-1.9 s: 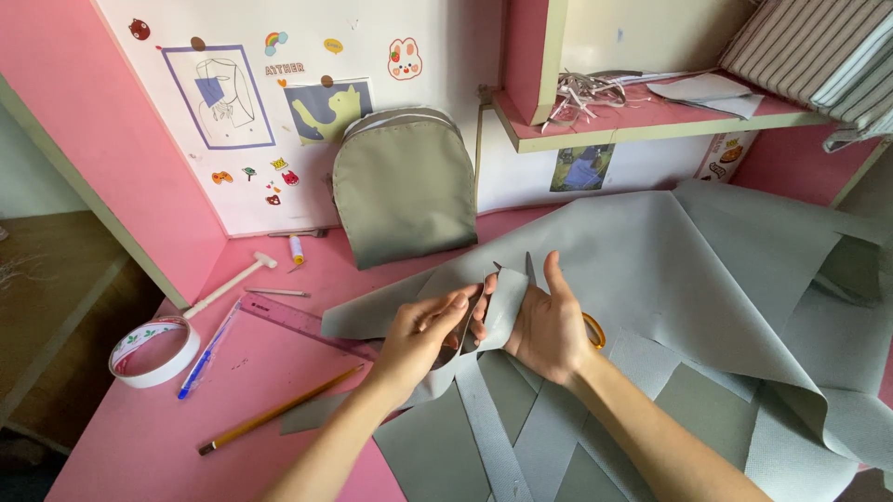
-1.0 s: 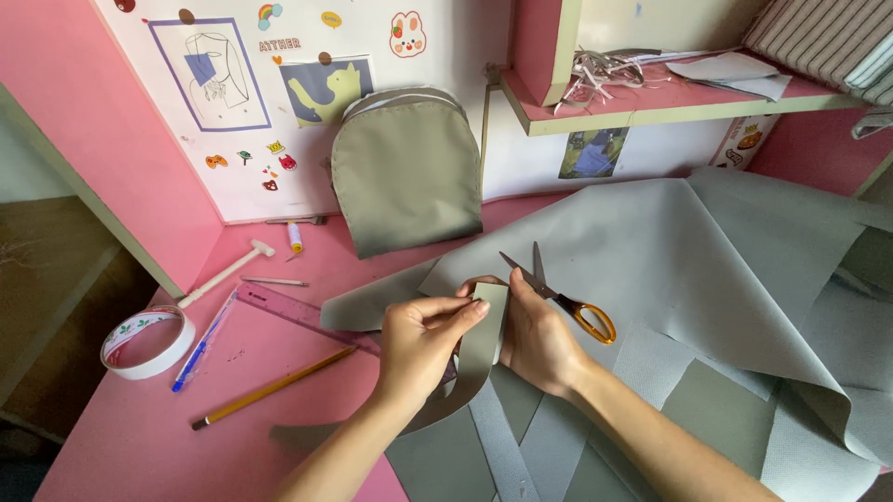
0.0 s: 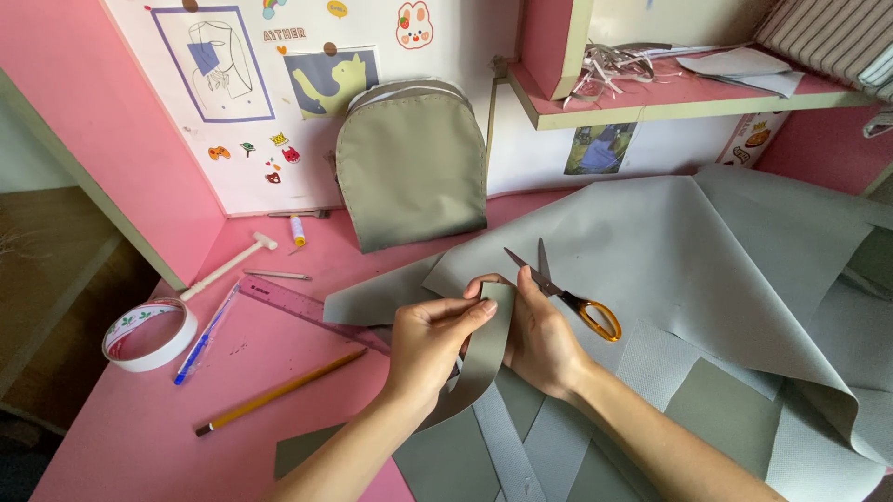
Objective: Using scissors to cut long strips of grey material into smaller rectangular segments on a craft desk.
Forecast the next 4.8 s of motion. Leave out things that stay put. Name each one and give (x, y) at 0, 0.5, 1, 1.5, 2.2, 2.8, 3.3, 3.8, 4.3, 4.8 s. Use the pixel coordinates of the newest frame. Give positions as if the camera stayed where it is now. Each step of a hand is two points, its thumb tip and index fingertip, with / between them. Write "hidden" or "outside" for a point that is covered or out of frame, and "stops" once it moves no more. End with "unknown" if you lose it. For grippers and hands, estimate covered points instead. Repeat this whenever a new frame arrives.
left hand: (496, 306)/(491, 302) (492, 308)/(487, 305) (489, 306)/(488, 304) (487, 307)/(487, 311) (490, 308)/(482, 302) (490, 297)/(482, 293) (501, 311)/(498, 309) (497, 316)/(497, 307) (494, 318)/(489, 312) (492, 317)/(491, 321)
right hand: (520, 269)/(466, 292) (520, 267)/(462, 292) (536, 265)/(466, 307) (489, 289)/(464, 310) (491, 290)/(464, 302) (542, 253)/(463, 275) (480, 287)/(456, 317) (494, 288)/(472, 319) (487, 291)/(470, 326) (486, 288)/(469, 325)

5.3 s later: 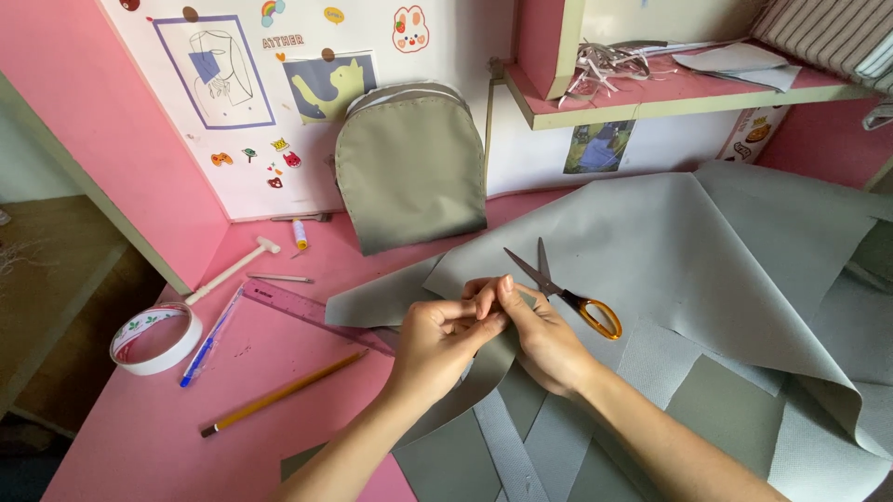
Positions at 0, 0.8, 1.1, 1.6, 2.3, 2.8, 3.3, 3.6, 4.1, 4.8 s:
grey-green fabric strip: (465, 395) (470, 395) (473, 392) (473, 393) (472, 393) (478, 379) (480, 376) (480, 377) (499, 335) (516, 325)
grey fabric strip with pale backing: (497, 425) (497, 418) (496, 415) (495, 413) (499, 412) (488, 406) (488, 412) (492, 406) (501, 378) (486, 382)
left hand: (505, 321)/(502, 330) (505, 325)/(496, 309) (507, 326)/(498, 306) (506, 319)/(502, 307) (493, 323)/(499, 324) (509, 321)/(500, 342) (519, 339)/(518, 342) (519, 364)/(523, 352) (480, 353)/(478, 329) (493, 358)/(504, 320)
right hand: (504, 274)/(480, 315) (538, 251)/(506, 286) (544, 247)/(511, 282) (548, 247)/(510, 280) (542, 249)/(511, 280) (565, 238)/(530, 264) (590, 230)/(561, 247) (598, 228)/(569, 244) (625, 229)/(593, 239) (650, 212)/(614, 230)

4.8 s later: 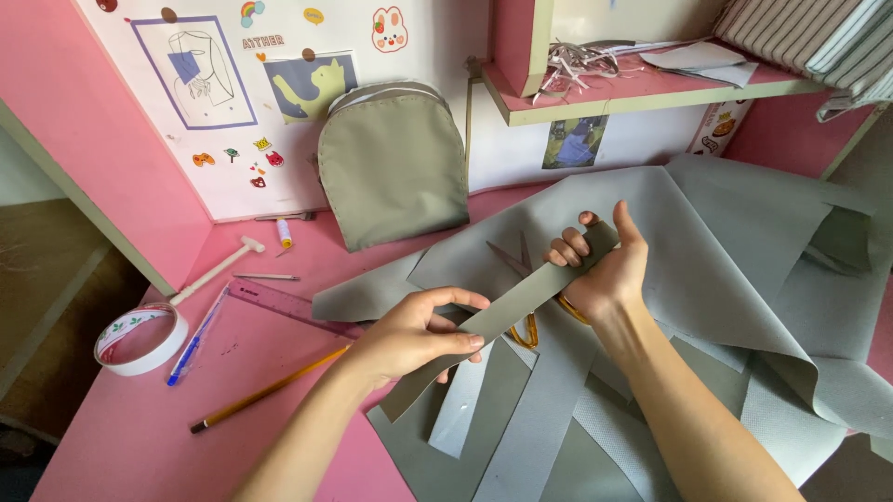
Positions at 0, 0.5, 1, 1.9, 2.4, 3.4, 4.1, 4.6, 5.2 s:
grey-green fabric strip: (500, 315) (505, 329) (511, 334) (493, 339) (480, 332) (496, 355) (492, 327) (499, 310) (505, 304)
grey fabric strip with pale backing: (472, 371) (463, 402) (451, 437) (473, 384) (475, 381) (476, 418) (417, 427) hidden hidden
left hand: (478, 346)/(488, 311) (476, 360)/(472, 300) (498, 384)/(493, 340) (502, 350)/(473, 299) (505, 329)/(488, 328) (520, 359)/(526, 360) (508, 363)/(494, 349) (480, 348)/(461, 331) (484, 337)/(480, 294)
right hand: (624, 204)/(590, 222) (616, 210)/(599, 230) (615, 205)/(605, 236) (588, 217)/(541, 243) (531, 231)/(502, 248) (551, 223)/(528, 253) (592, 219)/(566, 245) (625, 222)/(595, 236) (630, 225)/(597, 233)

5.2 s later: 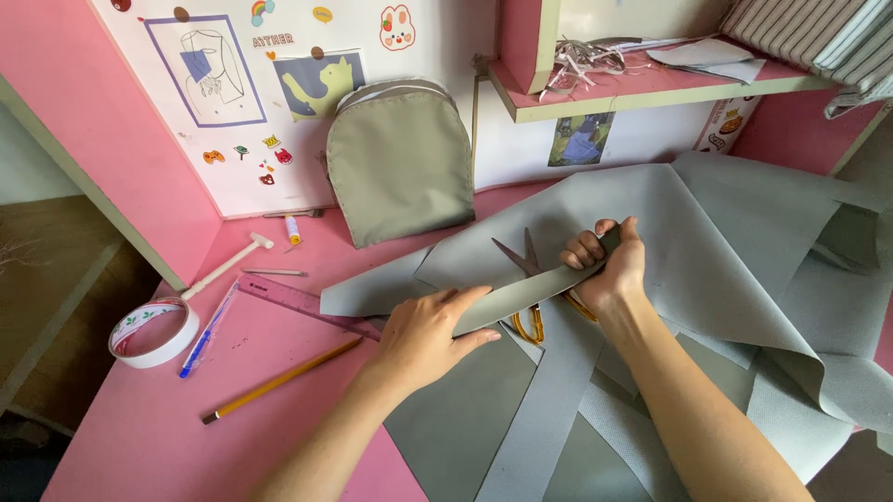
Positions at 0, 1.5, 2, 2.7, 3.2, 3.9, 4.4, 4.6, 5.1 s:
grey-green fabric strip: (509, 300) (519, 308) (521, 310) (533, 305) (535, 310) (538, 301) stops
grey fabric strip with pale backing: hidden (515, 319) (518, 318) (503, 323) (490, 326) hidden hidden hidden hidden
left hand: (488, 331)/(485, 289) (460, 331)/(448, 351) (461, 335)/(450, 355) (466, 342)/(459, 352) (476, 363)/(471, 370) (468, 341)/(462, 347) (468, 343)/(462, 350) (472, 345)/(458, 351) (466, 349)/(454, 350)
right hand: (635, 222)/(602, 230) (639, 220)/(606, 231) (640, 213)/(605, 227) (653, 208)/(614, 216) (647, 214)/(603, 216) (660, 218)/(626, 218) (654, 220)/(619, 220) stops

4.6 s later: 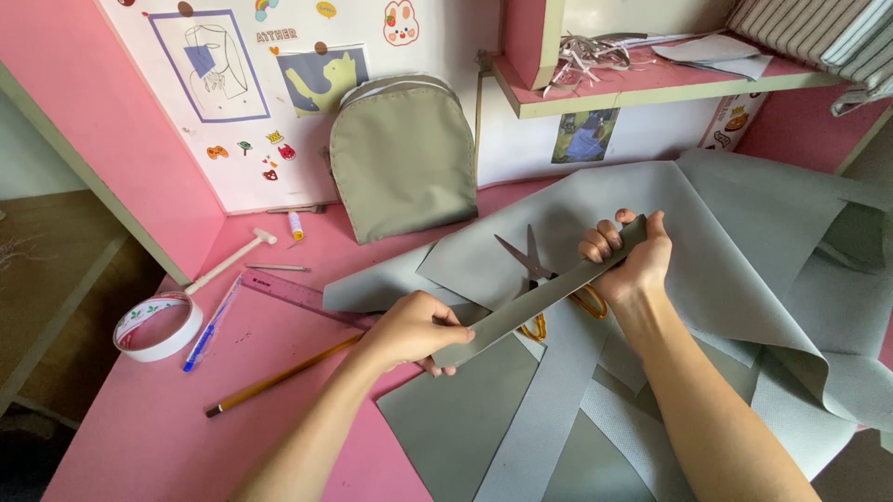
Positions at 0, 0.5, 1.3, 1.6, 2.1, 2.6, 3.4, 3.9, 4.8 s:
grey-green fabric strip: (539, 298) (540, 299) (539, 302) (539, 302) (545, 304) (525, 335) (506, 350) (498, 351) (487, 367)
left hand: (475, 343)/(462, 348) (469, 347)/(457, 347) (469, 344)/(457, 343) (467, 343)/(446, 339) (439, 351)/(417, 340) (503, 333)/(507, 287) (496, 306)/(494, 319) (489, 301)/(482, 328) (501, 306)/(483, 340)
right hand: (658, 217)/(622, 219) (659, 216)/(621, 219) (655, 217)/(618, 221) (655, 218)/(618, 222) (660, 217)/(623, 221) (598, 205)/(564, 219) (500, 262)/(493, 284) (490, 272)/(476, 276) (494, 273)/(487, 269)

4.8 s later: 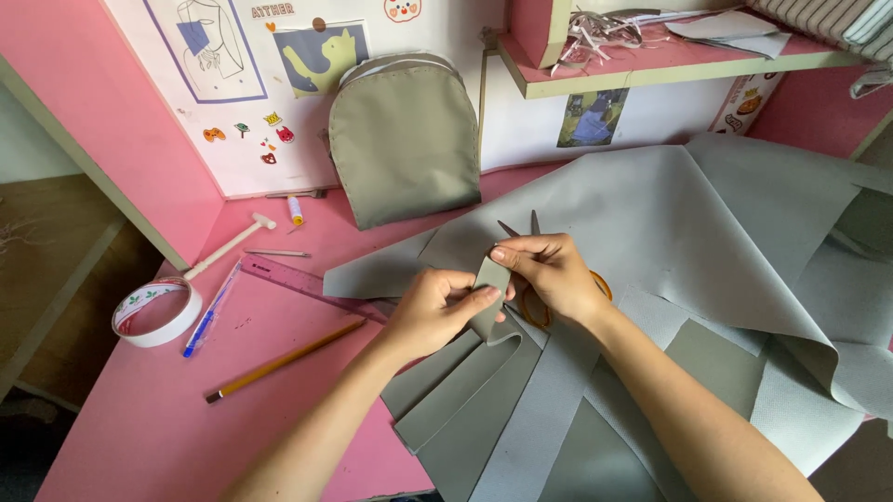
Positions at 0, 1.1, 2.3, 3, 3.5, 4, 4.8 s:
grey-green fabric strip: (488, 351) (503, 310) (537, 280) (592, 253) (587, 258) (592, 282) (535, 263)
grey fabric strip with pale backing: (449, 360) hidden hidden hidden hidden (447, 279) (555, 302)
left hand: (504, 290)/(484, 325) (504, 345)/(508, 340) (458, 382)/(456, 375) (466, 299)/(467, 294) (467, 274)/(471, 271) (474, 273)/(474, 271) (498, 299)/(497, 297)
right hand: (496, 257)/(489, 253) (576, 193)/(574, 198) (632, 185)/(630, 195) (500, 245)/(493, 237) (486, 273)/(482, 263) (484, 262)/(482, 258) (531, 215)/(521, 219)

